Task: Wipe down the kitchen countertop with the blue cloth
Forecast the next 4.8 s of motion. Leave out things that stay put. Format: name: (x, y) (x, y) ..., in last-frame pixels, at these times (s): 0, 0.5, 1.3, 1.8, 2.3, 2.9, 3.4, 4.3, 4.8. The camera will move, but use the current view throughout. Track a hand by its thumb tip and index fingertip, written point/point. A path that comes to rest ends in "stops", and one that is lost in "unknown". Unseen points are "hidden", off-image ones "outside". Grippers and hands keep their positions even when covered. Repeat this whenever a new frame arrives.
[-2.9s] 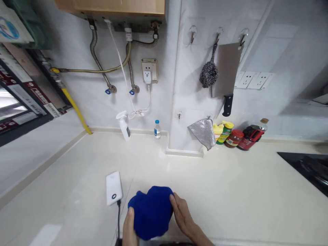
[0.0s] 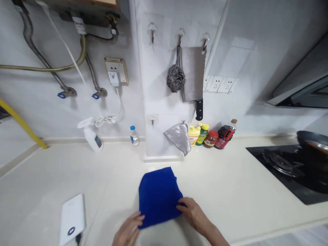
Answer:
blue cloth: (159, 197) (159, 199) (159, 196) (158, 208) (161, 222) stops
right hand: (184, 208)/(176, 205) (190, 206)/(184, 198) (187, 213)/(179, 205) (185, 221)/(180, 215) (186, 212)/(182, 209) (177, 186)/(174, 186) (176, 185)/(172, 183) (182, 188)/(180, 186) (180, 189)/(177, 186)

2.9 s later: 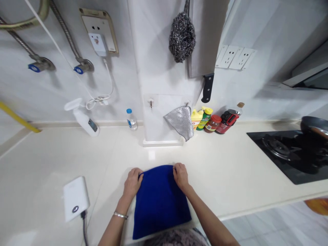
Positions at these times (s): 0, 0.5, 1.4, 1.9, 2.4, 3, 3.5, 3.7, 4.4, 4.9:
blue cloth: (160, 201) (160, 201) (161, 200) (160, 201) (163, 173) (160, 182) (162, 194) stops
left hand: (141, 174)/(143, 173) (143, 176)/(145, 175) (144, 177)/(144, 176) (144, 177)/(144, 175) (145, 166)/(143, 164) (139, 210)/(144, 203) (142, 211)/(144, 203) (140, 177)/(141, 171) (141, 168)/(141, 168) (143, 169)/(142, 168)
right hand: (176, 169)/(173, 169) (175, 168)/(171, 167) (181, 171)/(179, 169) (179, 172)/(176, 169) (188, 159)/(185, 160) (185, 202)/(177, 198) (186, 195)/(182, 194) (181, 169)/(178, 165) (178, 165)/(177, 163) (178, 164)/(177, 163)

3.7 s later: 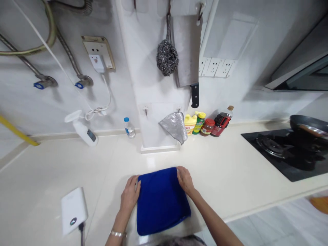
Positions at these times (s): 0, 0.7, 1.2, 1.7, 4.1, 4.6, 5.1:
blue cloth: (161, 200) (162, 200) (162, 198) (162, 206) (241, 168) (195, 145) (192, 171)
left hand: (139, 183)/(140, 178) (140, 175)/(140, 175) (142, 176)/(141, 174) (133, 211)/(135, 206) unknown
right hand: (179, 173)/(176, 170) (177, 169)/(176, 168) (176, 169)/(176, 168) (186, 193)/(184, 193) (232, 159)/(241, 159) (190, 140)/(197, 137) (183, 169)/(187, 159)

